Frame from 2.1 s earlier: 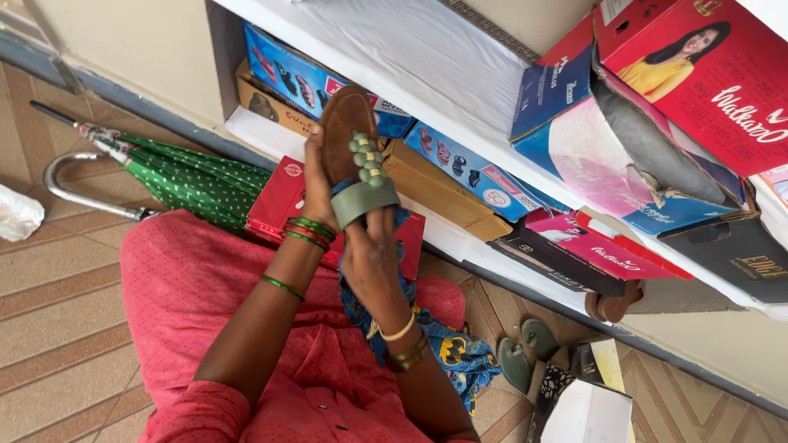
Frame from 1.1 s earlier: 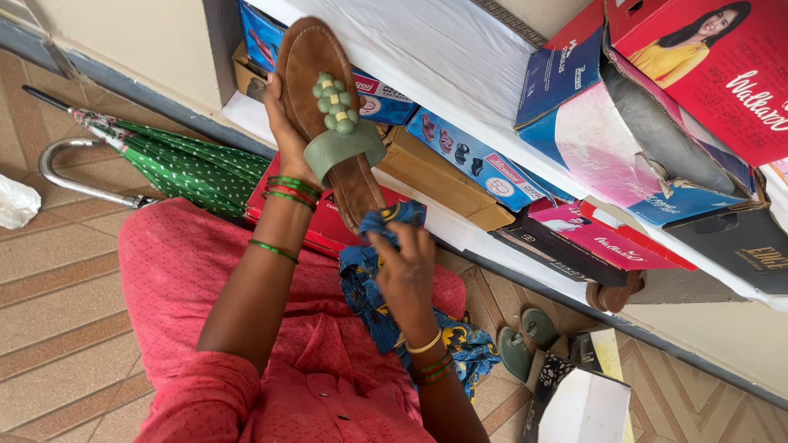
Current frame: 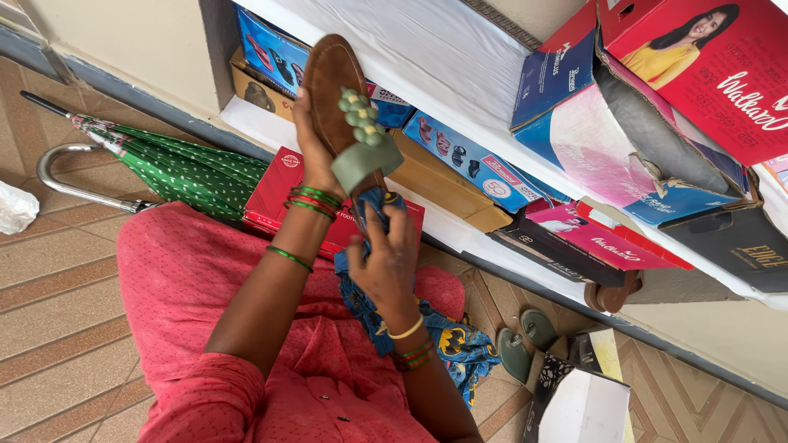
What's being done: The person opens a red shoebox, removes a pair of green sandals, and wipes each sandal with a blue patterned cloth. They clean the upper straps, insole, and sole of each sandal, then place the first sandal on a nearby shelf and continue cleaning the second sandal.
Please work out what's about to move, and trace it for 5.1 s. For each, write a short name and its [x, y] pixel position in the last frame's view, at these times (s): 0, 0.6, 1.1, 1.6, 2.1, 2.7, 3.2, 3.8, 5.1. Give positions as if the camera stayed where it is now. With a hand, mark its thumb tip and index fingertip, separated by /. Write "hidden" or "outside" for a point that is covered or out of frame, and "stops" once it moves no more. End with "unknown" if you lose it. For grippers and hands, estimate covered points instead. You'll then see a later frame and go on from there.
brown sandal with green beaded strap: [352, 135] [276, 143] [270, 168] [310, 188] [316, 178] [315, 216] [330, 178] [349, 170] [388, 165]
blue patterned cloth: [412, 314] [417, 329] [398, 315] [398, 315] [398, 315] [398, 315] [391, 307] [420, 322] [400, 308]
red AeroStyle shoebox: [332, 212] [332, 212] [348, 211] [358, 204] [358, 211] [354, 203] [350, 211] stops
left hand: [295, 87]/[349, 88] [207, 99]/[264, 95] [209, 121]/[267, 110] [277, 132]/[313, 134] [290, 120]/[326, 123] [302, 158]/[332, 170] [302, 119]/[340, 122] [313, 127]/[353, 124] [419, 175]/[361, 108]
right hand: [361, 238]/[370, 205] [343, 307]/[350, 268] [355, 282]/[361, 224] [398, 222]/[398, 193] [360, 228]/[369, 218] [367, 208]/[381, 197] [368, 218]/[371, 218] [355, 212]/[358, 210] [422, 189]/[423, 176]

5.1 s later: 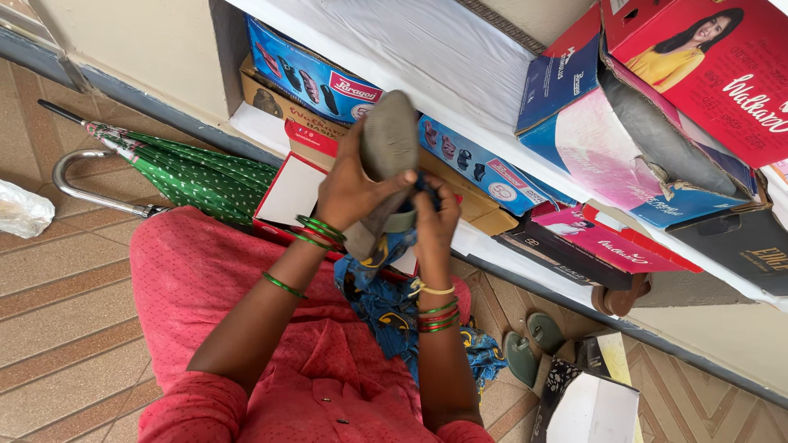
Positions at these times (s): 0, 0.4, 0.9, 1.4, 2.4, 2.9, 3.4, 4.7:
brown sandal with green beaded strap: [385, 170] [390, 184] [385, 184] [380, 185] [377, 185] [361, 166] [359, 168] [380, 184]
blue patterned cloth: [394, 308] [401, 313] [397, 302] [389, 299] [385, 299] [400, 266] [385, 308] [395, 267]
left hand: [416, 179]/[359, 114] [378, 160]/[391, 183] [368, 149]/[359, 190] [362, 153]/[358, 192] [362, 156]/[357, 188] [337, 129]/[335, 173] [341, 134]/[341, 176] [382, 164]/[375, 179]
right hand: [420, 192]/[422, 180] [426, 185]/[415, 177] [420, 179]/[418, 160] [420, 178]/[413, 152] [409, 192]/[401, 159] [478, 166]/[474, 156] [369, 186]/[375, 153] [426, 133]/[419, 110]

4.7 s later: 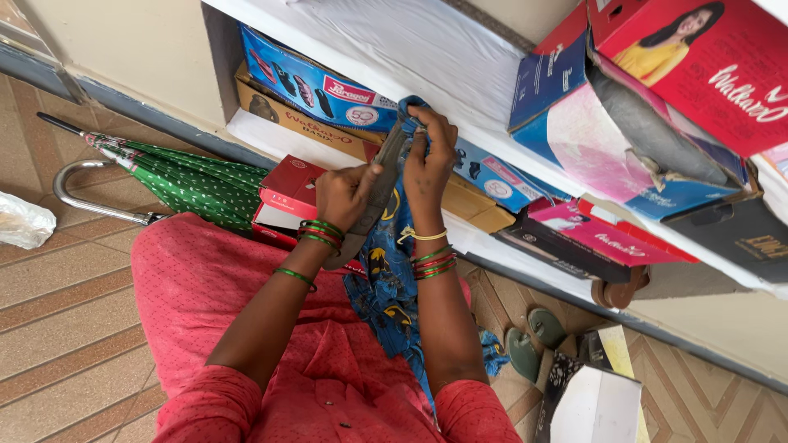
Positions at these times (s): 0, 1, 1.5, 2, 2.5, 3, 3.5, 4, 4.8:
brown sandal with green beaded strap: [377, 185] [366, 178] [368, 166] [377, 159] [371, 137] [358, 130] [342, 122] [342, 121] [351, 138]
blue patterned cloth: [392, 271] [384, 302] [383, 302] [390, 309] [384, 307] [382, 301] [380, 308] [411, 322] [382, 300]
left hand: [378, 165]/[372, 179] [350, 142]/[350, 174] [347, 134]/[344, 168] [347, 127]/[345, 165] [339, 111]/[339, 148] [321, 104]/[328, 143] [298, 99]/[324, 127] [294, 99]/[324, 130] [301, 109]/[316, 154]
right hand: [421, 133]/[413, 110] [379, 179]/[376, 157] [389, 186]/[385, 170] [382, 215]/[371, 191] [376, 224]/[360, 199] [401, 218]/[391, 193] [390, 216]/[385, 194] [369, 231]/[357, 209] [374, 209]/[391, 189]

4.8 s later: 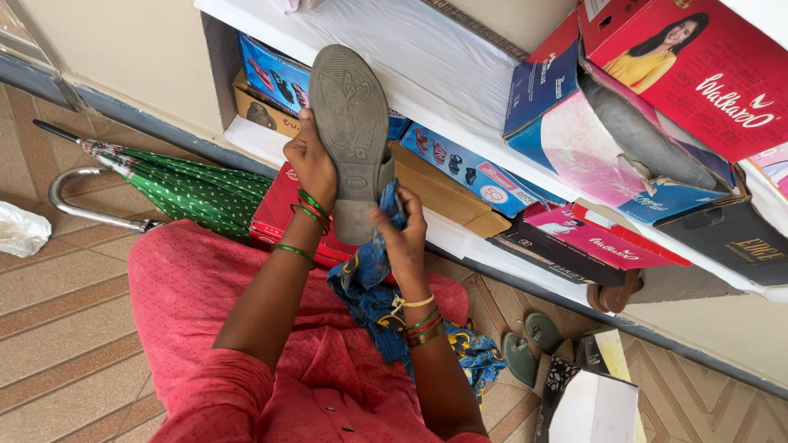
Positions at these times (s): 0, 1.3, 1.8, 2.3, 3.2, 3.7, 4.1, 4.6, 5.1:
brown sandal with green beaded strap: [352, 141] [366, 167] [373, 189] [377, 196] [377, 172] [376, 167] [370, 158] [367, 156] [360, 151]
blue patterned cloth: [382, 302] [392, 298] [392, 301] [405, 292] [399, 300] [399, 295] [401, 290] [392, 291] [387, 304]
left hand: [303, 113]/[317, 157] [336, 152]/[369, 151] [337, 167]/[365, 162] [334, 165]/[375, 166] [335, 141]/[383, 143] [337, 133]/[380, 132] [326, 129]/[360, 126] [321, 128]/[351, 123] [321, 140]/[360, 137]
right hand: [374, 211]/[391, 192] [415, 185]/[413, 161] [403, 191]/[401, 171] [423, 153]/[410, 140] [419, 182]/[416, 163] [434, 188]/[420, 173] [444, 198]/[438, 180] [427, 205]/[426, 185] [397, 212]/[394, 182]

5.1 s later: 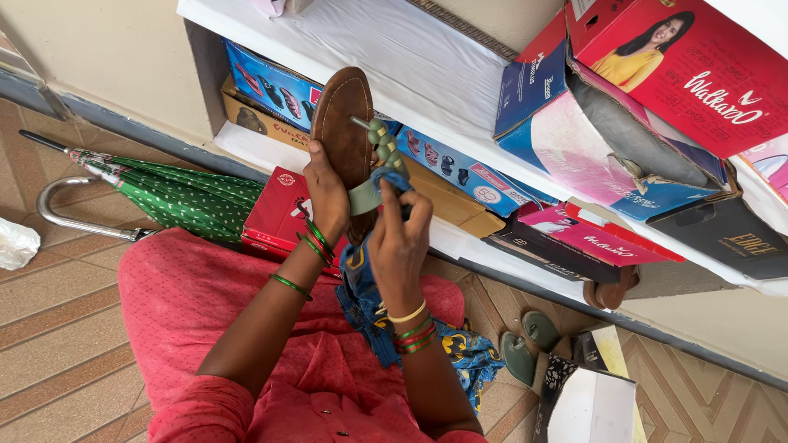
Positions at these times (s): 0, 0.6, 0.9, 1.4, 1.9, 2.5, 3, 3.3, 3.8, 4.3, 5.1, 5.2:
brown sandal with green beaded strap: [350, 154] [344, 150] [342, 151] [343, 152] [340, 151] [354, 158] [367, 171] [358, 163] [317, 140] [359, 150] [319, 164] [315, 167]
blue patterned cloth: [379, 308] [375, 307] [381, 294] [379, 305] [376, 314] [373, 314] [373, 318] [374, 317] [412, 329] [413, 321] [428, 277] [429, 275]
left hand: [310, 144]/[349, 140] [299, 145]/[342, 136] [295, 148]/[333, 136] [294, 146]/[322, 127] [286, 136]/[334, 119] [302, 143]/[350, 134] [316, 156]/[357, 144] [306, 150]/[346, 135] [264, 138]/[297, 115] [343, 160]/[357, 139] [345, 191]/[328, 162] [342, 196]/[326, 167]
right hand: [387, 215]/[384, 184] [388, 206]/[389, 179] [421, 203]/[423, 179] [402, 207]/[403, 186] [366, 213]/[364, 201] [354, 221]/[348, 191] [355, 201]/[365, 162] [358, 216]/[363, 180] [367, 244]/[364, 225] [350, 239]/[369, 204] [468, 68]/[487, 46] [467, 74]/[478, 55]

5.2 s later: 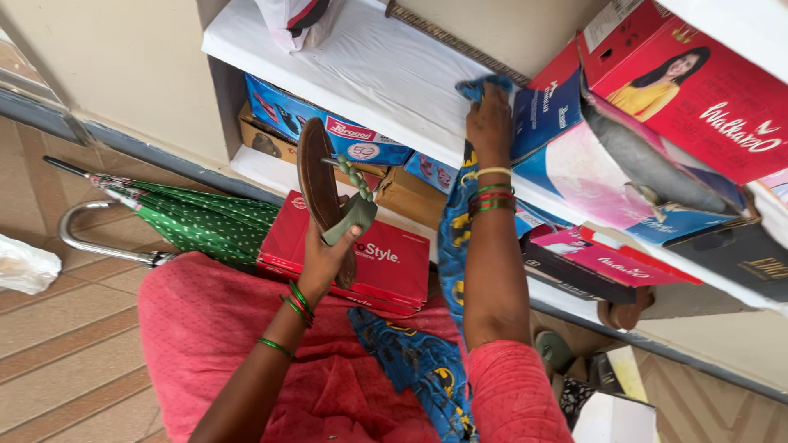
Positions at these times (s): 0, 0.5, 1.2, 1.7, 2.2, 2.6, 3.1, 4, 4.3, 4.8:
brown sandal with green beaded strap: [330, 201] [332, 208] [333, 213] [332, 222] [329, 222] [323, 228] [327, 229] [366, 196] [395, 228] [422, 120]
blue patterned cloth: [441, 302] [405, 313] [411, 308] [404, 330] [396, 327] [397, 264] [389, 304] [433, 310] [430, 335] [432, 326]
left hand: [357, 228]/[340, 199] [358, 235]/[344, 208] [356, 235]/[347, 213] [353, 242]/[344, 222] [344, 234]/[339, 222] [329, 225]/[342, 226] [334, 226]/[345, 224] [345, 162]/[373, 174] [382, 214]/[393, 198] [436, 105]/[407, 93]
right hand: [475, 105]/[485, 87] [348, 86]/[327, 55] [408, 103]/[402, 72] [416, 66]/[424, 58] [384, 55]/[376, 34] [362, 119]/[330, 103] [336, 118]/[317, 75] [474, 222]/[475, 188] [457, 255]/[455, 229] [402, 270]/[389, 241]

